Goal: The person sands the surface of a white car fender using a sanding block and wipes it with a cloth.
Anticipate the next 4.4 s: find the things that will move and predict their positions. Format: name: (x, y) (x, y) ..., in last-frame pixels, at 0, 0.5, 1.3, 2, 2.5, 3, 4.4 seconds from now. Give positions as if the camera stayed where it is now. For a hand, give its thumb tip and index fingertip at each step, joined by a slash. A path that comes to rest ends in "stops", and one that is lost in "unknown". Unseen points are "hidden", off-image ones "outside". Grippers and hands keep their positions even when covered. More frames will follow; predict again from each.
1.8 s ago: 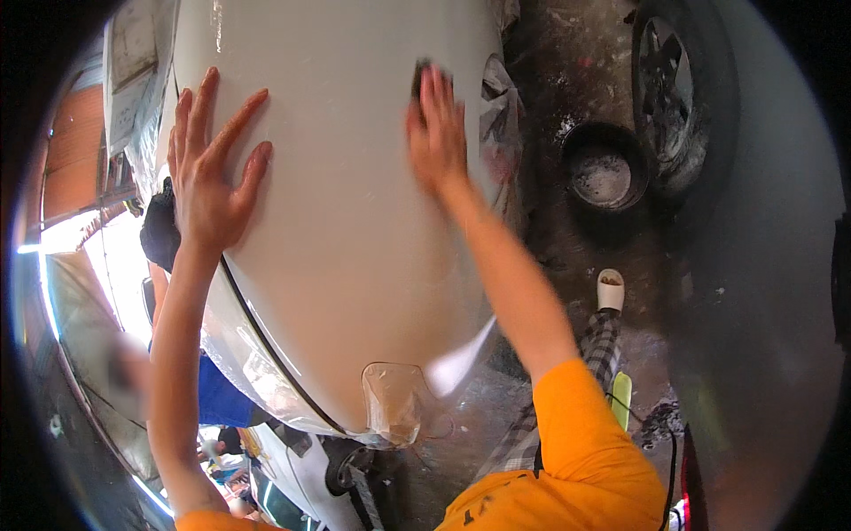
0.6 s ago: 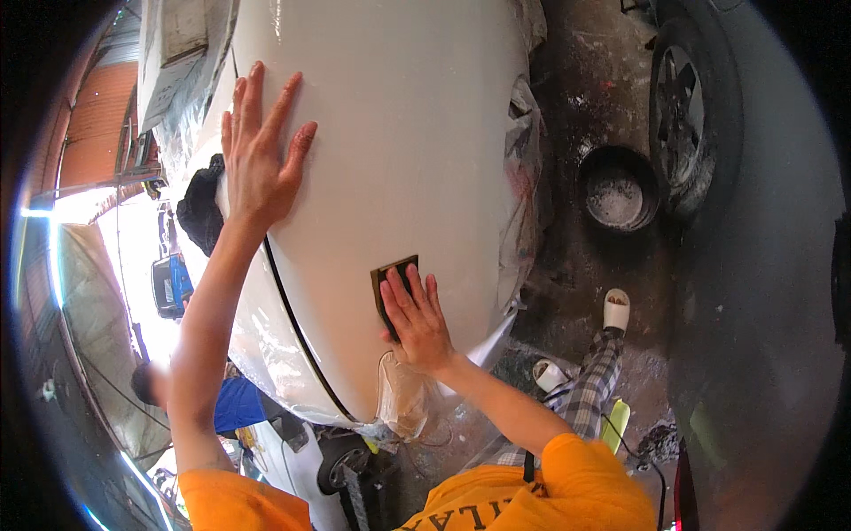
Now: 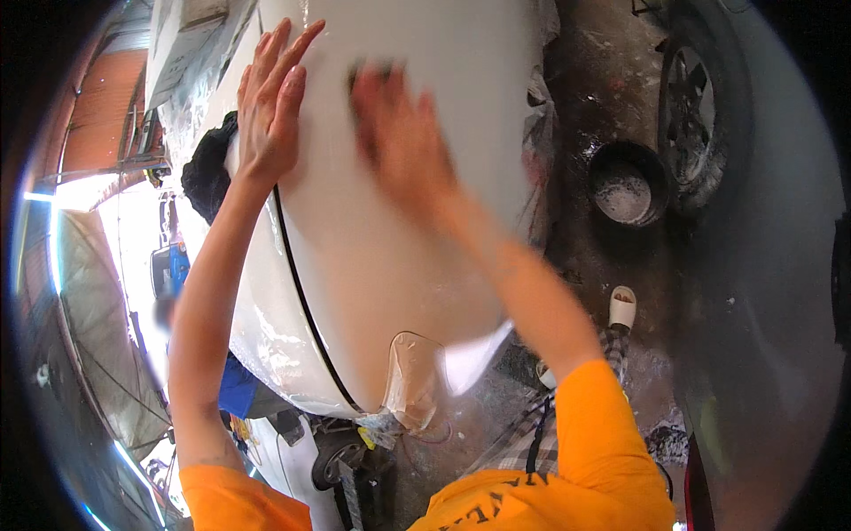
dark rectangular sanding block: (378, 94) (436, 48) (457, 258) outside (370, 1) (471, 149) (398, 3)
left hand: (301, 70)/(320, 21) (297, 73)/(308, 22) (337, 107)/(328, 59) (311, 80)/(312, 43) (302, 75)/(298, 36) (331, 81)/(336, 40) (326, 9)/outside
right hand: (362, 148)/(366, 91) (400, 110)/(418, 59) (433, 262)/(455, 214) (344, 24)/outside (331, 62)/(347, 17) (446, 180)/(476, 137) (372, 33)/outside

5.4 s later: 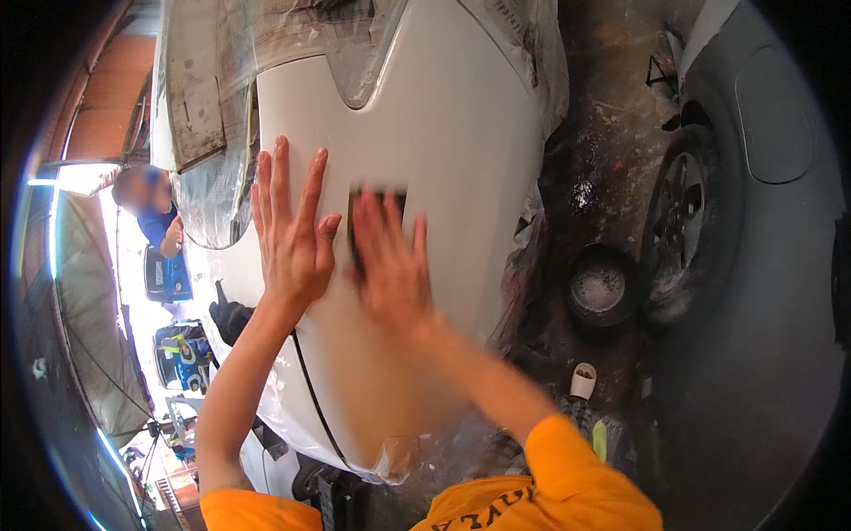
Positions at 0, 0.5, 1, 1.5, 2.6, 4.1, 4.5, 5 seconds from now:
dark rectangular sanding block: (376, 226) (435, 83) (373, 193) (384, 277) (454, 86) (485, 190) (394, 286) (371, 236)
left hand: (336, 203)/(326, 146) (341, 194)/(332, 137) (335, 199)/(330, 142) (336, 206)/(330, 150) (349, 203)/(336, 147) (351, 181)/(345, 131) (343, 168)/(329, 120) (348, 160)/(334, 106)
right hand: (353, 225)/(375, 164) (376, 154)/(408, 99) (341, 237)/(368, 176) (369, 272)/(373, 221) (418, 124)/(447, 79) (441, 229)/(471, 189) (373, 330)/(377, 290) (339, 299)/(349, 250)

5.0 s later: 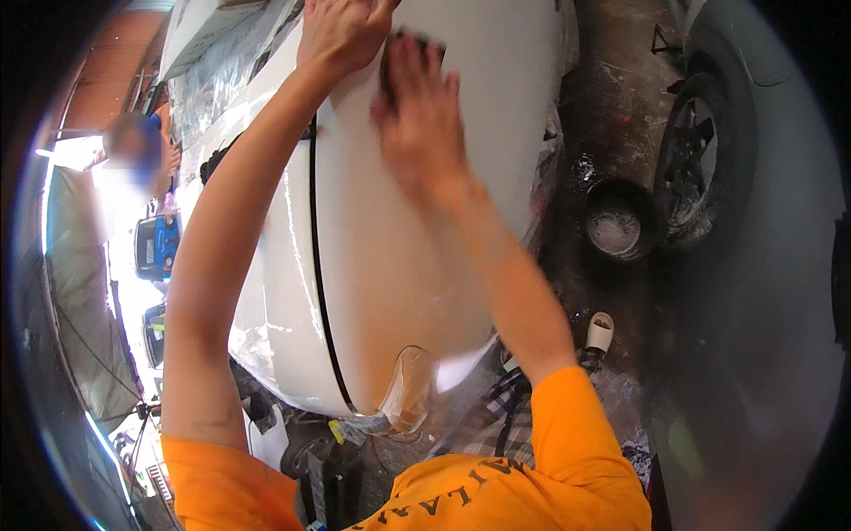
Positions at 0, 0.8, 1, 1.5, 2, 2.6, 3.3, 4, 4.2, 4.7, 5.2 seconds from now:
dark rectangular sanding block: (412, 64) (468, 262) (530, 97) (521, 90) outside (467, 25) outside outside (485, 69) (443, 62) outside
left hand: outside (392, 12)/outside (419, 16)/outside (396, 23)/outside outside outside stops
right hand: (361, 141)/(383, 81) (445, 273)/(477, 235) (496, 126)/(529, 97) (475, 123)/(510, 87) outside (435, 27)/outside outside outside (459, 74)/(490, 45) (414, 66)/(437, 23) outside

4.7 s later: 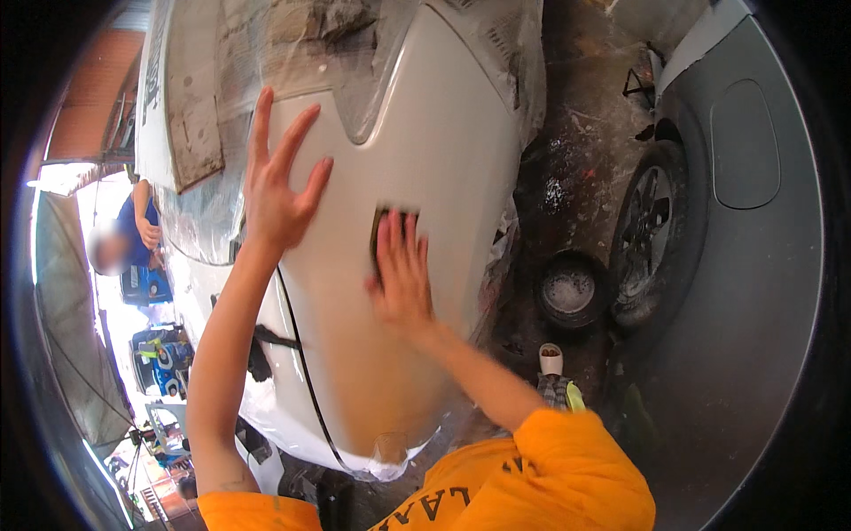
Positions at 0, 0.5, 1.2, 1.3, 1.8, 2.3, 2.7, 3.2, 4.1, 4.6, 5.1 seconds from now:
dark rectangular sanding block: (394, 239) (479, 95) (471, 85) (409, 140) (404, 176) (388, 189) (455, 61) (469, 79) (499, 109) (457, 142) (473, 86)
left hand: (320, 161)/(315, 108) (317, 159)/(313, 105) (322, 155)/(318, 100) (317, 165)/(312, 111) (320, 159)/(313, 106) outside outside outside outside unknown
right hand: (368, 242)/(386, 191) (429, 101)/(463, 92) (442, 90)/(472, 82) (378, 167)/(415, 126) (380, 183)/(405, 137) (354, 215)/(380, 153) (414, 90)/(444, 61) (452, 93)/(468, 71) (477, 119)/(496, 109) (444, 140)/(474, 124) (453, 99)/(481, 90)

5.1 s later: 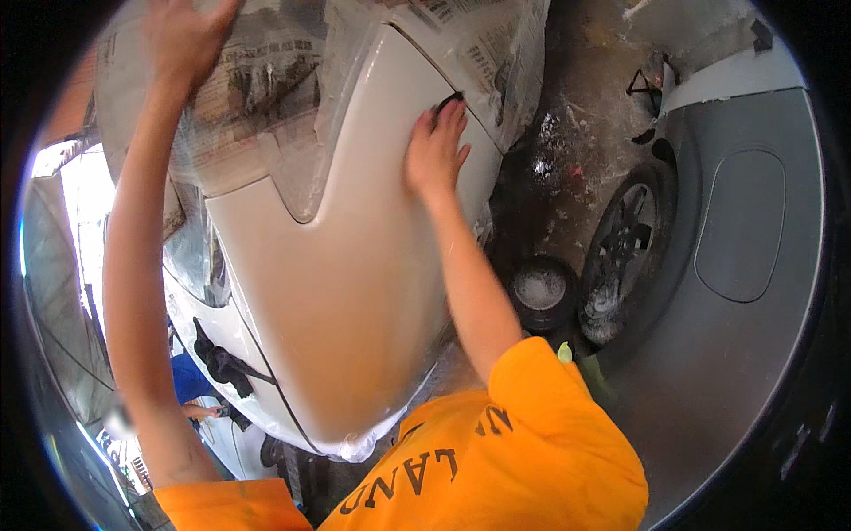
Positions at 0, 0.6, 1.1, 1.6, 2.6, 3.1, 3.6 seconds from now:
dark rectangular sanding block: (448, 112) (383, 200) (390, 81) (409, 75) (460, 97) (385, 104) (368, 246)
right hand: (423, 129)/(458, 113) (353, 212)/(379, 157) (361, 94)/(400, 36) (381, 107)/(413, 60) (447, 124)/(472, 97) (350, 171)/(381, 112) (344, 254)/(373, 203)

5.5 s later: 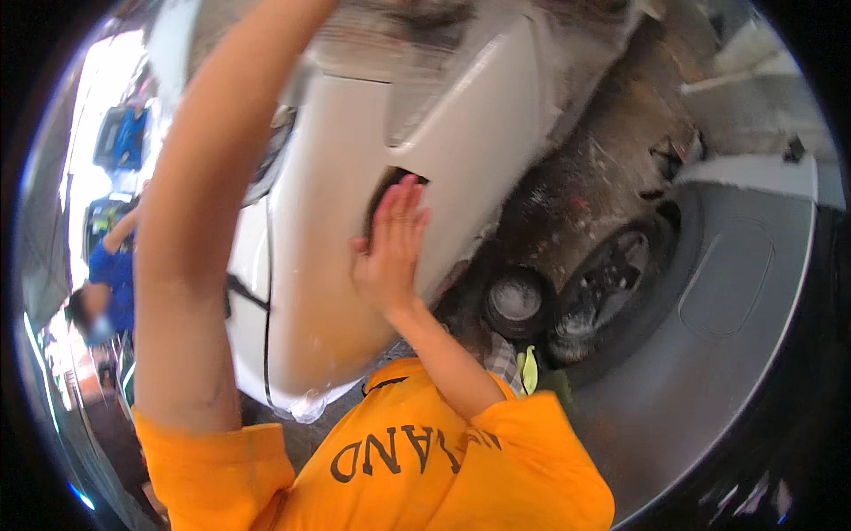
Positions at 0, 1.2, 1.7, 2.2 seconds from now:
dark rectangular sanding block: (398, 200) (452, 205) (537, 153) (451, 210)
right hand: (378, 215)/(414, 171) (419, 223)/(466, 190) (526, 138)/(539, 141) (404, 228)/(461, 200)

